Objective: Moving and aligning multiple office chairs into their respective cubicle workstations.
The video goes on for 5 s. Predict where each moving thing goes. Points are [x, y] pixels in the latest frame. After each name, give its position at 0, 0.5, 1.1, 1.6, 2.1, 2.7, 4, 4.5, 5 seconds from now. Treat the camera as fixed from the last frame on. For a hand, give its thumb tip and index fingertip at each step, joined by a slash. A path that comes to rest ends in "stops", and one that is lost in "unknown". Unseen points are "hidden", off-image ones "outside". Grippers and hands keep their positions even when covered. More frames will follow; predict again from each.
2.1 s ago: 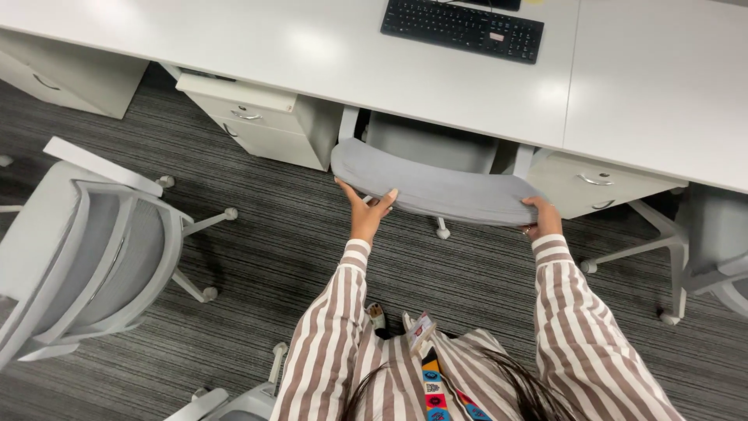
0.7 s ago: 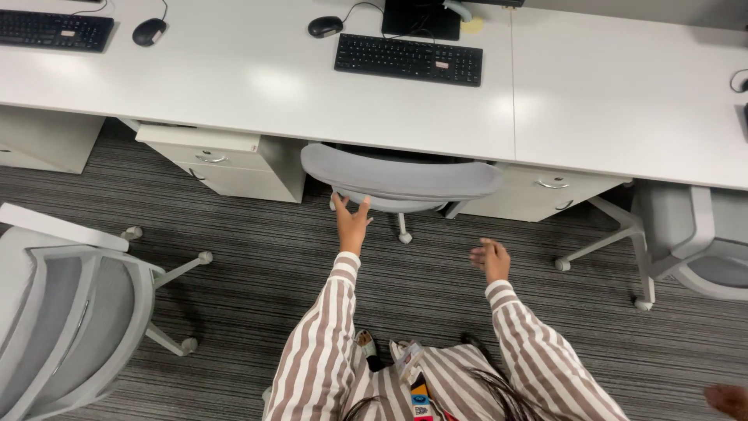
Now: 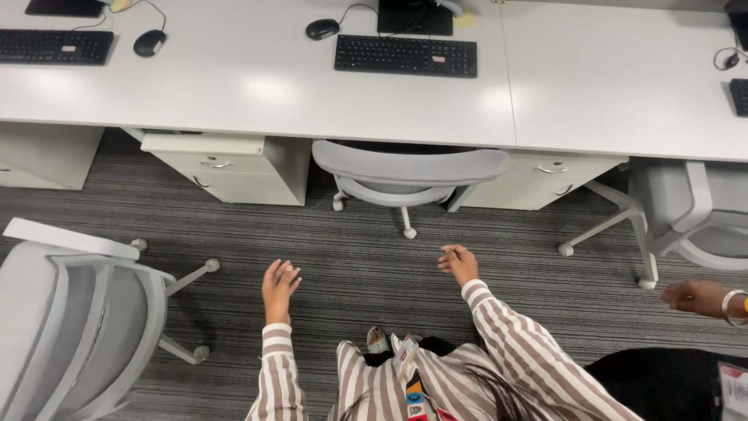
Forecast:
grey office chair with white arms: [76, 327] [76, 327] [76, 327] [76, 327] [76, 327] outside [401, 371] [390, 302] [381, 264]
left hand: [287, 271]/[278, 262] [200, 308]/[233, 295] outside outside outside outside outside [385, 407]/outside [346, 344]/[297, 357]
right hand: [450, 251]/[443, 250] [442, 235]/[425, 240] [409, 253]/[403, 255] [380, 259]/[376, 261] [376, 313]/[373, 316] outside/[423, 409] [482, 303]/[470, 276] [481, 269]/[475, 246] [476, 259]/[477, 239]

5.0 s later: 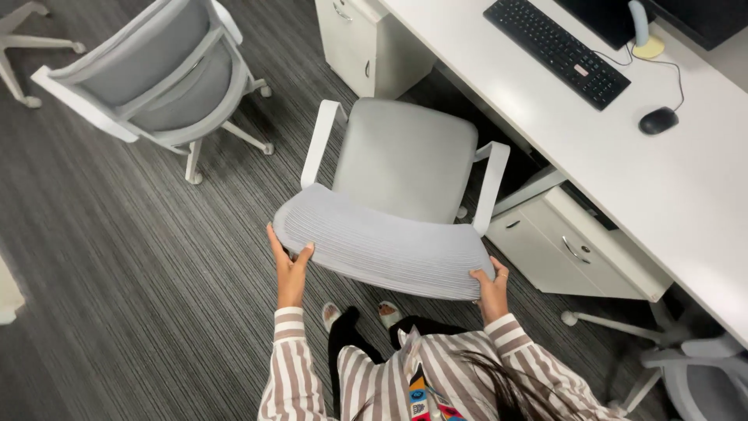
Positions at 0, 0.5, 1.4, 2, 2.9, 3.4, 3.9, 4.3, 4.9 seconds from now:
grey office chair with white arms: [392, 213] [407, 155] [425, 89] [441, 86] [456, 87] [454, 94] [458, 122] [495, 218] [495, 218]
left hand: [313, 244]/[269, 225] [325, 171]/[292, 146] [355, 92]/[327, 66] [379, 68]/[356, 44] [406, 62]/[381, 41] [408, 63]/[382, 41] [401, 57]/[378, 48] [338, 79]/[324, 85] [172, 216]/[174, 217]
right hand: [475, 272]/[490, 259] [466, 241]/[483, 236] [476, 188]/[495, 189] [496, 176]/[510, 180] [524, 168]/[539, 183] [526, 168]/[531, 177] [542, 177]/[529, 185] [446, 180]/[440, 184] [353, 163]/[350, 168]

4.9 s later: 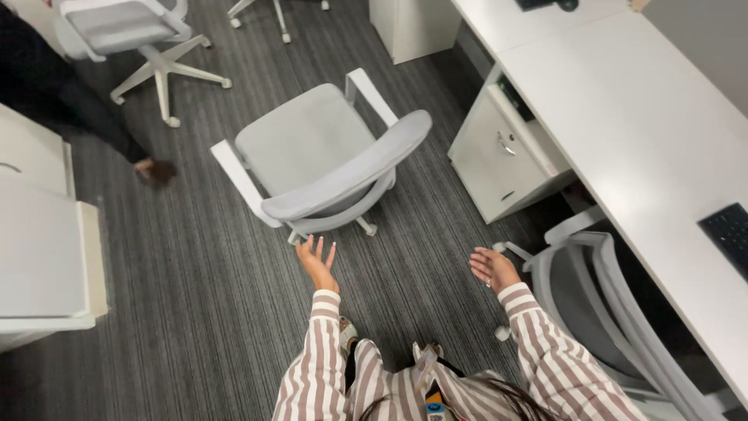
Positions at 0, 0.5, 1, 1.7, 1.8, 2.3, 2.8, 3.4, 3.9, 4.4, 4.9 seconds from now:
grey office chair with white arms: [327, 164] [300, 231] [307, 246] [312, 221] [317, 220] [341, 208] [349, 223] [356, 264] [423, 300] [517, 294] [560, 274]
left hand: [307, 245]/[300, 239] [274, 288]/[244, 290] [268, 323]/[245, 314] [254, 285]/[233, 274] [254, 279]/[235, 266] [277, 255]/[264, 238] [272, 257]/[263, 236] [255, 273]/[258, 244] [323, 284]/[324, 253] [437, 257]/[438, 230] [497, 227]/[495, 207]
right hand: [486, 250]/[476, 249] [427, 248]/[419, 250] [424, 227]/[452, 215] [428, 214]/[436, 201] [431, 214]/[439, 203] [454, 223]/[462, 210] [457, 260]/[468, 248] [435, 356]/[456, 348] [478, 416]/[499, 412] [559, 412]/[579, 416] [606, 376]/[622, 380]

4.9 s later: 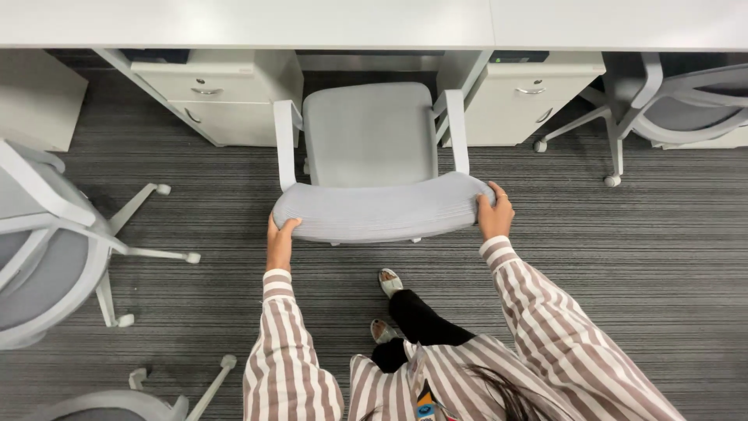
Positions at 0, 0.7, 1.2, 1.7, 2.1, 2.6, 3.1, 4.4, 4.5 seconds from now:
grey office chair with white arms: [378, 181] [378, 153] [375, 142] [385, 132] [391, 127] [399, 127] [407, 117] [546, 115] [546, 115]
left hand: [299, 219]/[284, 201] [291, 164]/[278, 151] [290, 147]/[275, 138] [305, 124]/[291, 116] [311, 106]/[299, 104] [316, 100]/[306, 96] [322, 81]/[299, 87] [323, 308]/[319, 299] [316, 335]/[312, 324]
right hand: [480, 196]/[490, 183] [479, 155]/[485, 147] [479, 142]/[484, 136] [492, 113]/[497, 108] [500, 104]/[500, 99] [508, 97]/[503, 94] [515, 85]/[506, 85] [430, 230]/[428, 234] [425, 242]/[421, 245]

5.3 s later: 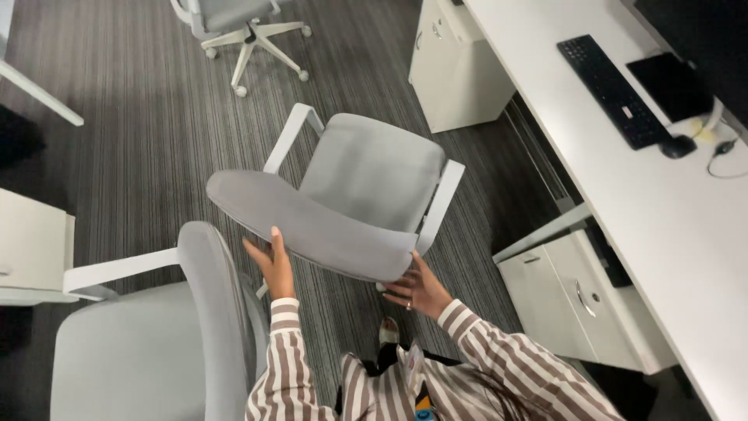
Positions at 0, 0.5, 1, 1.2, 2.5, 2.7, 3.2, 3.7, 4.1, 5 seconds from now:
grey office chair with white arms: [345, 208] [322, 203] [343, 201] [364, 198] [527, 179] [546, 175] [553, 176] [556, 178] [570, 181] [582, 195]
left hand: [275, 232]/[247, 237] [234, 220]/[206, 227] [265, 211]/[234, 215] [292, 204]/[261, 204] [506, 152]/[468, 132] [525, 140]/[492, 116] [525, 106]/[508, 80] [556, 86]/[516, 81] [576, 94]/[535, 84] [588, 119]/[574, 85]
right hand: [415, 252]/[405, 269] [380, 249]/[379, 259] [405, 250]/[401, 259] [424, 250]/[418, 257] [576, 245]/[561, 253] [591, 240]/[575, 249] [609, 250]/[589, 255] [592, 240]/[594, 258] [626, 239]/[626, 249] [662, 241]/[652, 253]

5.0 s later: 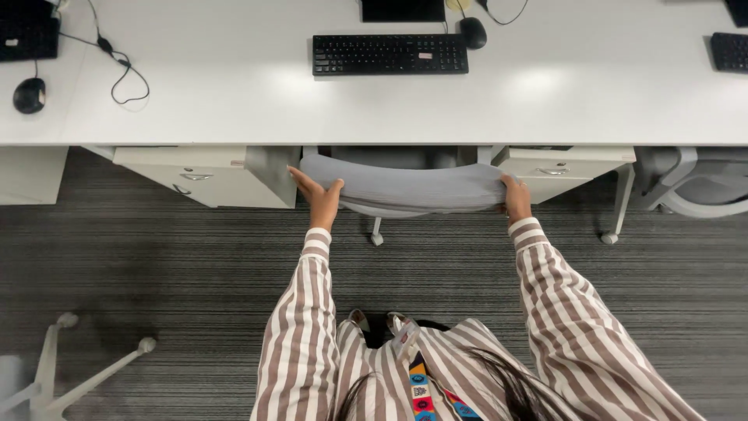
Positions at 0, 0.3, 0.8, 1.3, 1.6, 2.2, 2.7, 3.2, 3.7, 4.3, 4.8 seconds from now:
grey office chair with white arms: [406, 184] [433, 193] stops
grey office chair with white arms: [26, 395] [26, 395] [26, 395] [26, 395] [26, 395] [26, 395] [26, 395] outside outside outside [373, 393]
left hand: [340, 179]/[288, 168] [335, 200]/[292, 194] [348, 348]/[333, 344] outside outside outside outside outside outside outside outside
right hand: [501, 174]/[502, 178] [524, 184]/[501, 193] [462, 232]/[454, 239] [363, 341]/[363, 348] outside outside outside outside outside [478, 418]/[475, 412] [472, 367]/[469, 365]

